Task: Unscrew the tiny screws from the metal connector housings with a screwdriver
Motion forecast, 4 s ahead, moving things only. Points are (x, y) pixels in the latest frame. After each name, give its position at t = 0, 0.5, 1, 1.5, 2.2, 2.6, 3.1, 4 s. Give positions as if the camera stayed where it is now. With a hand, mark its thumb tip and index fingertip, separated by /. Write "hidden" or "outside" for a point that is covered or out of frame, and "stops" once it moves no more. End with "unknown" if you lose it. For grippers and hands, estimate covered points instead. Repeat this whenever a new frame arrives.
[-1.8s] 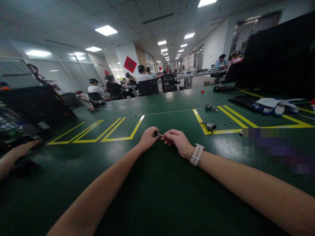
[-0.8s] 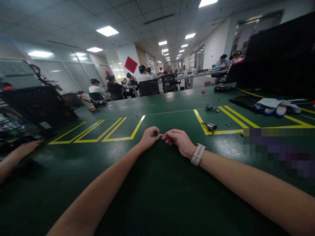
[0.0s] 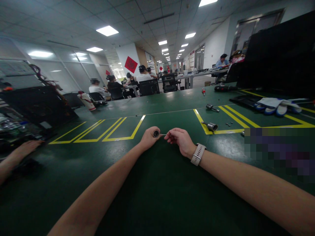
right hand: (169, 132)/(168, 135) (171, 131)/(170, 135) (170, 133)/(170, 138) (169, 135)/(168, 139) (170, 135)/(168, 139) (174, 130)/(172, 134) (164, 137)/(164, 143) (165, 134)/(163, 139)

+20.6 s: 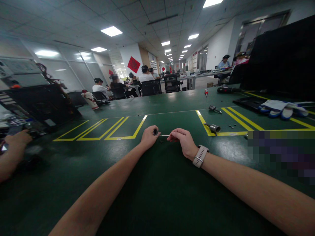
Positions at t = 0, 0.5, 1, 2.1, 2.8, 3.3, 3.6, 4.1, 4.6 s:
cylindrical metal connector housing: (155, 132) (155, 132) (157, 133) (144, 125) (170, 149) (186, 182) (185, 178) (183, 175) (183, 172)
small screwdriver with translucent purple handle: (171, 136) (171, 137) (170, 138) (158, 141) (222, 187) (231, 169) (228, 172) (233, 173) (239, 172)
tiny screw: hidden hidden hidden hidden hidden (202, 179) (202, 179) (206, 180) (202, 172)
left hand: (160, 133)/(157, 133) (161, 133)/(158, 133) (163, 135)/(160, 135) (146, 124)/(145, 123) (176, 149)/(178, 149) (197, 200)/(195, 182) (193, 191)/(192, 177) (190, 187)/(188, 168) (189, 184)/(187, 165)
right hand: (171, 133)/(171, 136) (170, 134)/(170, 138) (168, 137)/(167, 140) (157, 147)/(153, 144) (224, 198)/(206, 185) (220, 168)/(221, 183) (218, 170)/(220, 187) (220, 171)/(226, 184) (232, 171)/(226, 176)

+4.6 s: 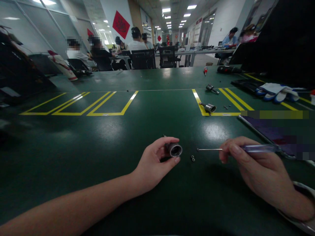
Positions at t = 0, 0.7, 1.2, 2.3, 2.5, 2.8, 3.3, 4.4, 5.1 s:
cylindrical metal connector housing: (174, 149) (177, 155) (175, 156) (181, 151) (181, 152) (182, 156) (179, 159) (179, 159) (179, 154)
small screwdriver with translucent purple handle: (240, 149) (216, 190) (221, 197) (235, 173) (248, 200) (231, 195) (225, 201) (220, 208) (226, 157)
left hand: (180, 161)/(179, 142) (181, 160)/(184, 148) (179, 159)/(183, 150) (181, 157)/(183, 144) (180, 156)/(183, 143) (184, 161)/(187, 147) (180, 160)/(187, 152) (180, 160)/(189, 153) (185, 165)/(184, 147)
right hand: (231, 148)/(223, 153) (209, 194)/(192, 180) (212, 197)/(198, 190) (222, 175)/(218, 180) (234, 203)/(221, 196) (216, 193)/(203, 185) (213, 198)/(200, 191) (216, 204)/(196, 194) (214, 155)/(212, 164)

